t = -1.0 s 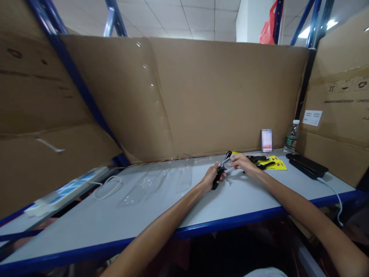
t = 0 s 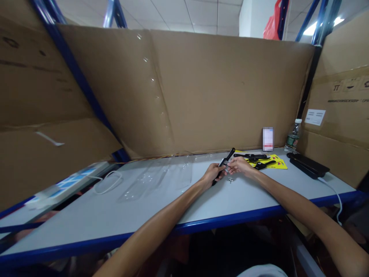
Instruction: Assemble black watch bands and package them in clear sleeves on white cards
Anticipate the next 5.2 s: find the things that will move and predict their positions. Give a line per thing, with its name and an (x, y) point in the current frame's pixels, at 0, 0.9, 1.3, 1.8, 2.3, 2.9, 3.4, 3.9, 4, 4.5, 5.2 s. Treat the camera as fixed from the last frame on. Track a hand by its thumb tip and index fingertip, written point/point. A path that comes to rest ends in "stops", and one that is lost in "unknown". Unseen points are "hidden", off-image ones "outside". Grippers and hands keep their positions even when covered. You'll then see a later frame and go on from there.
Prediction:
black wristwatch: (223, 164) (221, 163) (214, 160) (217, 160) (223, 165) (225, 166) (217, 162) (219, 161) (219, 161) stops
left hand: (228, 167)/(226, 169) (223, 165)/(221, 166) (218, 160)/(216, 163) (220, 163)/(218, 164) (220, 161)/(225, 167) (225, 166)/(225, 168) (219, 163)/(217, 164) (222, 162)/(220, 164) stops
right hand: (227, 164)/(229, 165) (233, 155)/(234, 158) (231, 161)/(231, 162) (231, 164)/(233, 164) (230, 159)/(229, 159) (229, 158)/(229, 158) (232, 184)/(227, 180) (230, 165)/(228, 163) (231, 163)/(229, 162) (227, 166)/(224, 169) (225, 158)/(226, 157)

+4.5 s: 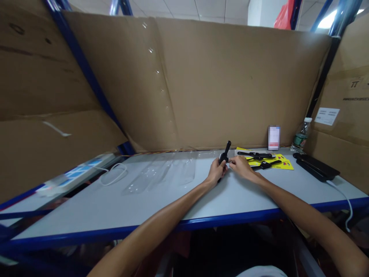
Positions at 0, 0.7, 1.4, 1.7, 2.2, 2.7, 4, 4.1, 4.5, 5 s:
black wristwatch: (224, 158) (224, 156) (227, 158) (227, 161) (228, 165) (228, 166) stops
left hand: (227, 161)/(225, 162) (227, 159)/(225, 161) (230, 159)/(228, 163) (227, 160)/(230, 164) stops
right hand: (231, 164)/(228, 167) (229, 156)/(231, 155) (232, 160)/(229, 162) (233, 161)/(230, 160) (232, 163)/(230, 165) (232, 164)/(230, 167) (231, 164)/(231, 164) (232, 164)/(232, 164) (233, 163)/(229, 162) (228, 162)/(230, 167)

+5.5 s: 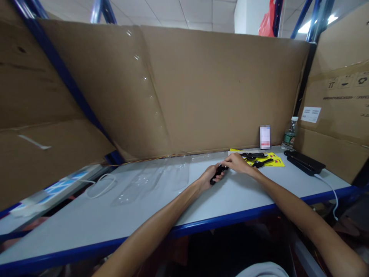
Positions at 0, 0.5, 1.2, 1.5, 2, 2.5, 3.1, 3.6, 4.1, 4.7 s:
black wristwatch: (220, 169) (221, 168) (220, 169) (220, 169) (224, 164) (220, 159) (219, 158) (220, 155) (218, 156) (223, 159)
left hand: (221, 163)/(223, 168) (220, 164)/(223, 168) (221, 163)/(224, 168) (221, 163)/(224, 168) (220, 162)/(224, 168) (217, 155)/(220, 161) (217, 155)/(217, 161) (219, 154)/(220, 159) (215, 156)/(221, 161) (224, 155)/(223, 164)
right hand: (221, 162)/(226, 168) (222, 161)/(227, 167) (221, 162)/(225, 168) (221, 162)/(225, 168) (227, 156)/(229, 160) (227, 156)/(225, 154) (221, 163)/(222, 155) (222, 160)/(221, 153) (224, 150)/(224, 151) (224, 154)/(222, 155)

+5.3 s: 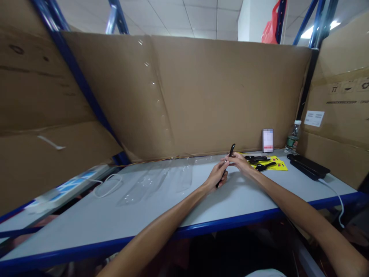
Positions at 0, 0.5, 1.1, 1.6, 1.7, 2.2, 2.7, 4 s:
left hand: (231, 160)/(232, 161) (228, 160)/(231, 165) (230, 161)/(232, 163) (225, 158)/(232, 163) (225, 159)/(232, 164) (227, 159)/(234, 165) (228, 161)/(234, 165) (230, 163)/(225, 168)

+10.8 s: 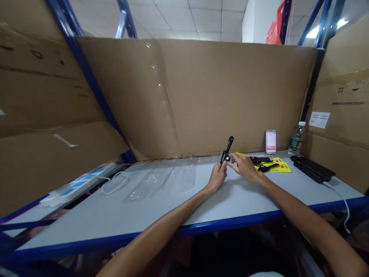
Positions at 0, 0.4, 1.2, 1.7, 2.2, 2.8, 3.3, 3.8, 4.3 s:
black wristwatch: (225, 157) (225, 157) (225, 158) (226, 158) (226, 159) (227, 159) (227, 159) (224, 158) (230, 167)
left hand: (228, 159)/(224, 169) (227, 160)/(224, 169) (228, 161)/(225, 171) (227, 163)/(226, 171) (227, 164)/(228, 169) (227, 165)/(224, 171) (226, 165)/(225, 171) (228, 162)/(225, 168) (229, 170)/(226, 176)
right hand: (228, 164)/(229, 158) (229, 160)/(230, 158) (227, 160)/(232, 161) (228, 160)/(231, 162) (229, 160)/(230, 161) (230, 161)/(230, 163) (230, 161)/(229, 164) (232, 155)/(231, 162) (239, 164)/(234, 163)

